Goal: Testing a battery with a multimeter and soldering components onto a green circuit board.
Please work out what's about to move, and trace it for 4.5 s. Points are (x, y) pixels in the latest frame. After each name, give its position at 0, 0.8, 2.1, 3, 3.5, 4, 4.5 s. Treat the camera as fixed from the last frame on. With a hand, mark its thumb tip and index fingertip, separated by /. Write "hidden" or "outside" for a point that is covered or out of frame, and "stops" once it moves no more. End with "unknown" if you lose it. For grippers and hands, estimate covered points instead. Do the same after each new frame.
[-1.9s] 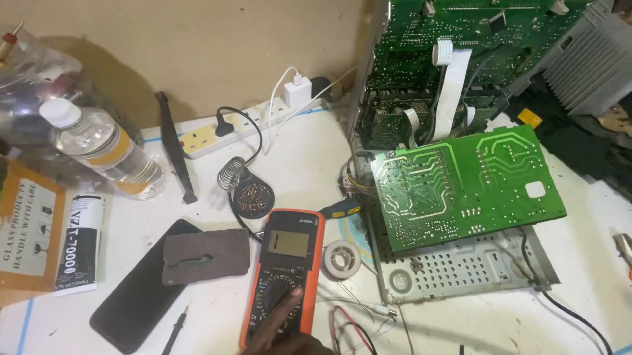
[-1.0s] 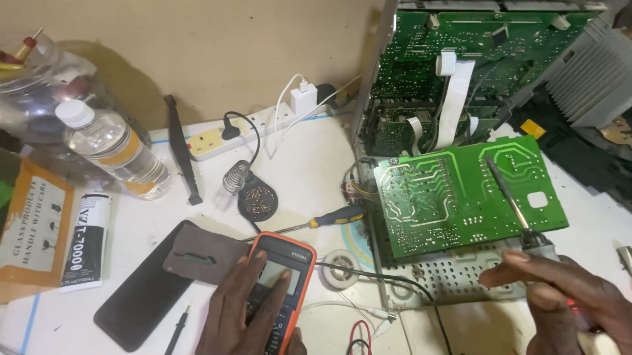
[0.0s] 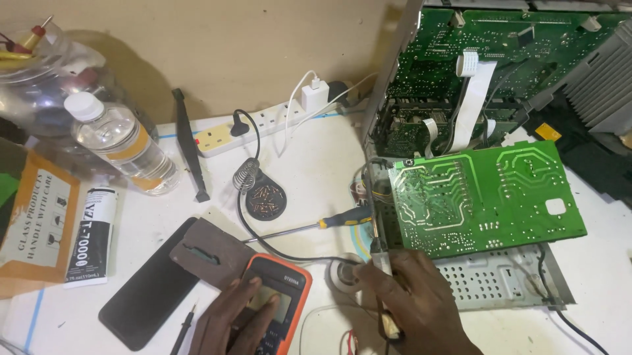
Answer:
orange digital multimeter: (262, 312) (284, 313) (310, 325) (306, 331) (305, 339) stops
soldering iron: (381, 264) (377, 252) (363, 257) (358, 270) (352, 277) stops
purple 9V battery: hidden (300, 271) (318, 298) (312, 303) (310, 319) (307, 322) (305, 322)
left hand: (270, 328)/(270, 293) (265, 340)/(285, 256) (285, 291)/(324, 310) (305, 317)/(299, 287) (309, 323)/(302, 304) (332, 340)/(304, 305) (330, 340)/(303, 306)
right hand: (352, 323)/(362, 269) (339, 295)/(353, 268) (337, 302)/(342, 263) (324, 311)/(326, 286) (323, 318)/(337, 295) (326, 324)/(340, 300) (325, 321)/(337, 303)

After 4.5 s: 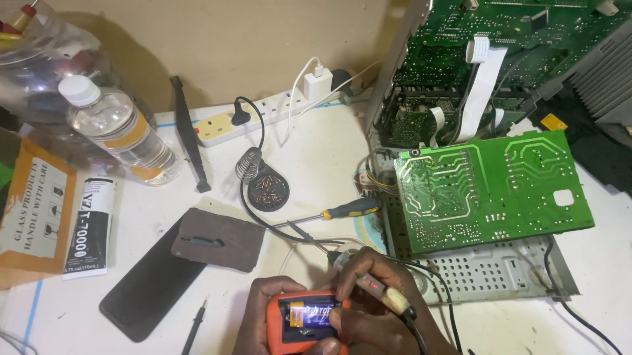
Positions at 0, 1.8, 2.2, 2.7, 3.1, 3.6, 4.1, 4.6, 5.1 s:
orange digital multimeter: (305, 331) (301, 327) (301, 316) (303, 317) (306, 318) (291, 325) (300, 323) (304, 321) (313, 306)
soldering iron: (354, 271) (343, 284) (364, 266) (369, 260) (362, 264) (356, 270) (358, 269) (360, 270) (376, 256)
purple 9V battery: (310, 315) (274, 305) (270, 294) (276, 292) (299, 293) (272, 293) (284, 297) (292, 297) (304, 268)
left hand: (335, 333)/(307, 299) (291, 317)/(277, 296) (277, 336)/(282, 296) (271, 316)/(280, 286) (297, 299)/(301, 282) (301, 288)/(303, 283) (307, 294)/(301, 286) (301, 303)/(304, 290) (315, 275)/(307, 264)
right hand: (331, 314)/(343, 296) (328, 314)/(320, 311) (314, 333)/(341, 283) (320, 329)/(351, 277) (319, 334)/(346, 279) (316, 340)/(339, 286) (319, 335)/(338, 289) (320, 335)/(343, 294) (328, 313)/(354, 273)

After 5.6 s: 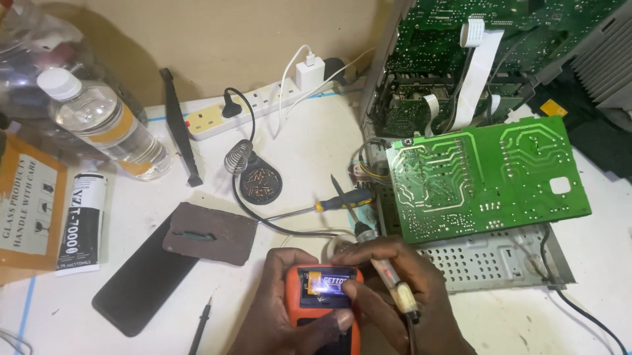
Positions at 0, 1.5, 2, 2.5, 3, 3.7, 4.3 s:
orange digital multimeter: (322, 318) (261, 300) (303, 295) (307, 287) stops
soldering iron: (372, 248) (437, 247) (381, 270) (499, 277) (557, 274) (528, 200) (514, 219)
purple 9V battery: (329, 284) (288, 259) hidden hidden hidden hidden hidden
spool of solder wire: (344, 254) (344, 254) (344, 254) (423, 299) (414, 275) (324, 186) (321, 189)
left hand: (341, 313)/(317, 272) (306, 299)/(305, 241) (297, 274)/(311, 245) (442, 327)/(409, 238) (466, 290)/(452, 288) (356, 175)/(350, 191) (356, 183)/(341, 195)
right hand: (352, 284)/(348, 264) (368, 279)/(383, 262) (369, 293)/(359, 277) (462, 293)/(489, 290) (502, 294)/(529, 285) (533, 206)/(539, 196) (513, 235)/(532, 214)

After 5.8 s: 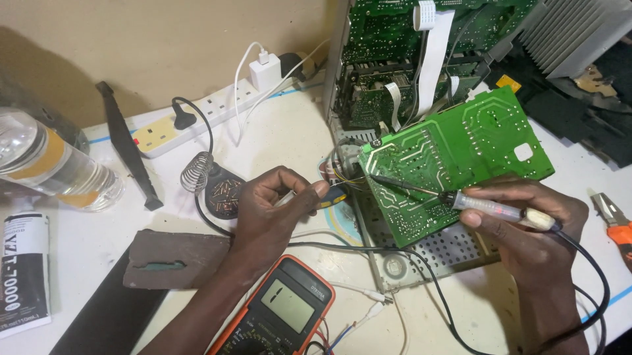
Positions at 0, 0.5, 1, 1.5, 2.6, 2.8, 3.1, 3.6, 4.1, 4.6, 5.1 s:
soldering iron: (466, 203) (466, 201) (467, 201) (467, 202) (480, 199) (471, 204) (468, 204) (469, 204) (468, 205) (477, 203) (470, 206)
spool of solder wire: (284, 200) (285, 204) (291, 211) (293, 213) (293, 217) (297, 218) stops
left hand: (323, 187)/(309, 202) (327, 192)/(309, 208) (335, 197)/(316, 216) (338, 198)/(318, 217) (335, 206)/(317, 223) (338, 206)/(322, 224) (339, 207)/(324, 222) stops
right hand: (464, 215)/(475, 190) (464, 214)/(476, 192) (465, 214)/(477, 191) (466, 214)/(476, 191) (481, 211)/(491, 188) (472, 217)/(489, 198) (469, 215)/(481, 195) (467, 216)/(482, 195) (467, 216)/(481, 196) (474, 214)/(490, 195) (470, 218)/(488, 198)

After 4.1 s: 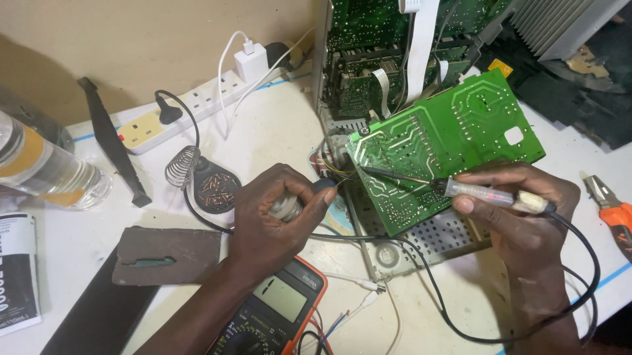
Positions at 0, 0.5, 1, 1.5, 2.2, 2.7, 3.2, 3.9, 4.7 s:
right hand: (457, 201)/(471, 181) (464, 198)/(479, 179) (460, 203)/(478, 182) (458, 204)/(479, 188) (456, 204)/(471, 185) (456, 203)/(471, 184) (466, 205)/(484, 182) (461, 206)/(480, 186) (458, 203)/(475, 184)

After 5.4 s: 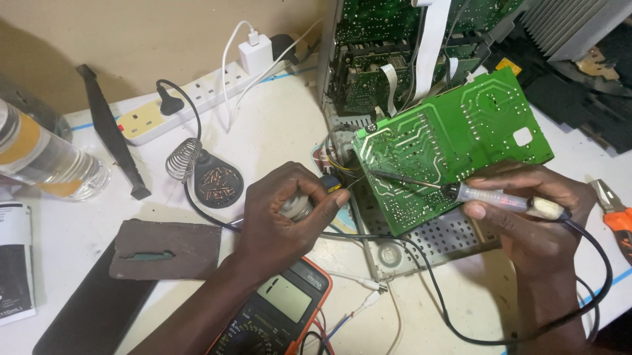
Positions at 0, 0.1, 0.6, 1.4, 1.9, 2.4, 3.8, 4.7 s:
soldering iron: (470, 194) (471, 194) (474, 195) (472, 196) (472, 196) (482, 196) (475, 198) (477, 208)
right hand: (468, 205)/(486, 186) (468, 205)/(487, 187) (473, 210)/(495, 189) (469, 209)/(487, 186) (469, 208)/(486, 186) (480, 208)/(496, 185) (474, 212)/(490, 188) (475, 224)/(488, 199)

